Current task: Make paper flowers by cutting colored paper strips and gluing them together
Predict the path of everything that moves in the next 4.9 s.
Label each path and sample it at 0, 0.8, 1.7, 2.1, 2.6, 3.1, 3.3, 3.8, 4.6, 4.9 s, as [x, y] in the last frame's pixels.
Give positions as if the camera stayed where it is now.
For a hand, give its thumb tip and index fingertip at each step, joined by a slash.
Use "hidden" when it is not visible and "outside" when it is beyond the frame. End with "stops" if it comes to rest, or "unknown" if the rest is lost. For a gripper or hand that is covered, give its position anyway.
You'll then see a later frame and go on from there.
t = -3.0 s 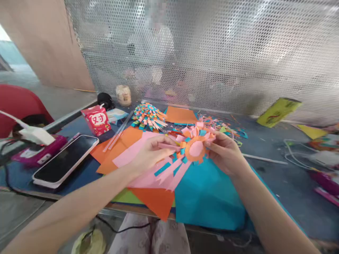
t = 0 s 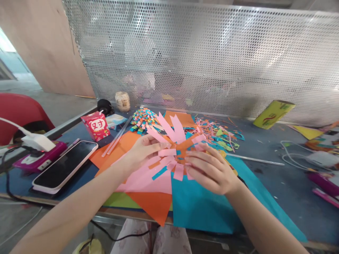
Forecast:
pink, orange and blue paper rosette: [180, 151] [199, 143] [167, 134] [164, 134] [166, 136] [165, 135] [165, 135] [164, 135] [163, 134] [162, 133]
yellow hot glue gun: [229, 164] hidden [216, 155] [227, 131] [205, 136] [201, 136] stops
left hand: [169, 144]/[166, 142] [133, 117]/[133, 125] [164, 139]/[158, 137] [163, 137]/[156, 138] [164, 138]/[156, 138] [163, 138]/[155, 139] [163, 138]/[155, 139] [162, 137]/[154, 137] stops
right hand: [190, 170]/[185, 175] [206, 149]/[207, 144] [205, 155]/[218, 163] [221, 138]/[229, 144] [202, 142]/[212, 146] [202, 143]/[208, 145] stops

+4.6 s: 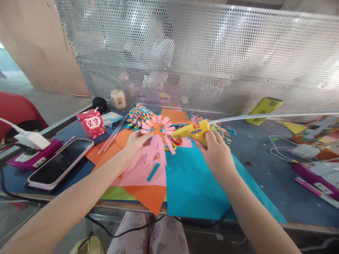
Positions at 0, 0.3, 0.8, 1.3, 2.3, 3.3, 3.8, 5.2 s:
pink, orange and blue paper rosette: [158, 130] [157, 129] [156, 126] [158, 129] [170, 139] [168, 137] [178, 152] [182, 150]
yellow hot glue gun: [194, 131] [194, 131] [212, 136] [207, 141] [213, 144] stops
left hand: [156, 133]/[150, 133] [154, 132]/[148, 132] [152, 129]/[149, 128] [154, 132]/[150, 131] [164, 141]/[160, 140] [161, 137]/[158, 139] [169, 152]/[171, 152] [165, 144]/[168, 139]
right hand: [197, 138]/[198, 137] [196, 137]/[199, 138] [210, 142]/[214, 144] [199, 138]/[210, 138] [178, 153]/[191, 161] [182, 157]/[181, 142] [181, 151]/[181, 138] [183, 154]/[187, 151]

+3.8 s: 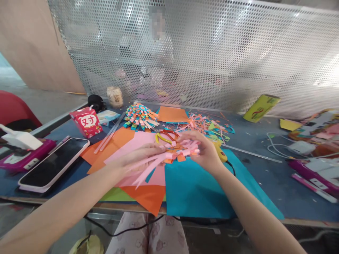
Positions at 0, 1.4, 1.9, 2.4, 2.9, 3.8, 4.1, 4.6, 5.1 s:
pink, orange and blue paper rosette: [177, 150] [181, 149] [182, 150] [180, 150] [179, 151] [180, 149] [194, 150] [178, 157] [176, 156]
left hand: [168, 151]/[170, 150] [164, 143]/[167, 138] [161, 144]/[154, 147] [162, 145]/[158, 158] [167, 150]/[159, 156] [164, 146]/[165, 150] [159, 134]/[159, 155] [155, 132]/[158, 133] [163, 146]/[160, 143]
right hand: [181, 150]/[180, 136] [182, 153]/[186, 149] [191, 158]/[189, 159] [187, 157]/[186, 163] [186, 159]/[185, 163] [187, 159]/[184, 162] [190, 148]/[190, 149] [185, 157]/[185, 151] [180, 156]/[182, 152]

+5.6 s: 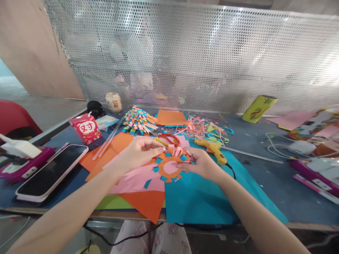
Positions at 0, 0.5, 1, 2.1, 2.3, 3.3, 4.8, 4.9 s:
pink, orange and blue paper rosette: [171, 166] [172, 161] [171, 157] [173, 152] [175, 152] [172, 148] [141, 123] [138, 122]
left hand: [166, 149]/[167, 149] [158, 142]/[158, 142] [163, 145]/[160, 140] [163, 145]/[157, 131] [165, 147]/[158, 131] [159, 143]/[149, 127] [137, 123]/[134, 128] [137, 123]/[134, 127]
right hand: [174, 165]/[179, 162] [182, 154]/[181, 146] [178, 159]/[176, 143] [178, 153]/[178, 142] [177, 153]/[179, 145] [177, 153]/[174, 145] [178, 153]/[176, 150] [176, 155]/[173, 151]

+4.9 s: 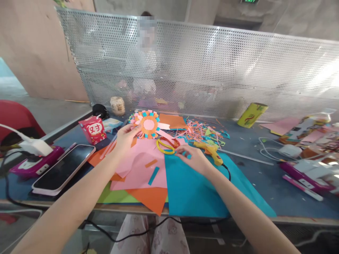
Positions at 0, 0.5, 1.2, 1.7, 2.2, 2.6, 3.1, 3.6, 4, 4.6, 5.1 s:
pink, orange and blue paper rosette: [149, 124] [141, 122] [137, 121] [147, 150] [135, 153] [130, 150] stops
scissors with yellow and red handles: [166, 144] [166, 144] [166, 144] [166, 144] [166, 144] [166, 144] [166, 144] [170, 143] [173, 142] [180, 140] [174, 148]
small pink paper strip: hidden hidden hidden [180, 136] [170, 143] [169, 142] [161, 146] [152, 138] [149, 134] stops
left hand: [143, 126]/[139, 129] [139, 122]/[135, 126] [133, 122]/[129, 123] [144, 139]/[146, 132] [136, 141]/[136, 138] [147, 153]/[153, 150] [163, 148]/[162, 151] [154, 141]/[154, 143] [151, 139]/[150, 140] [152, 137]/[150, 140] [151, 136]/[151, 139]
right hand: [177, 156]/[174, 153] [155, 155]/[147, 151] [173, 141]/[174, 139] [180, 136]/[183, 137] [172, 144]/[175, 143] [170, 147]/[175, 144] [164, 151]/[165, 150] unknown

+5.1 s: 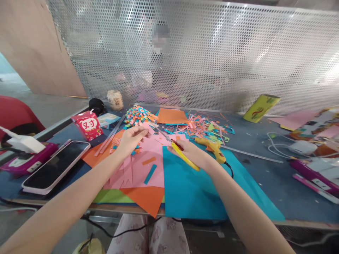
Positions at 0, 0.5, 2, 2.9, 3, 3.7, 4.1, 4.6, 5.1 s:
scissors with yellow and red handles: [173, 144] [187, 133] [179, 136] [181, 137] [179, 138] [175, 141] stops
small pink paper strip: [148, 128] hidden hidden [154, 127] [151, 123] stops
right hand: [167, 147]/[175, 152] [181, 133]/[186, 140] [177, 138]/[181, 139] [174, 139]/[178, 139] [172, 141]/[177, 142] [168, 146]/[178, 152] [168, 147]/[177, 153] [168, 146]/[179, 153] [168, 147]/[180, 154]

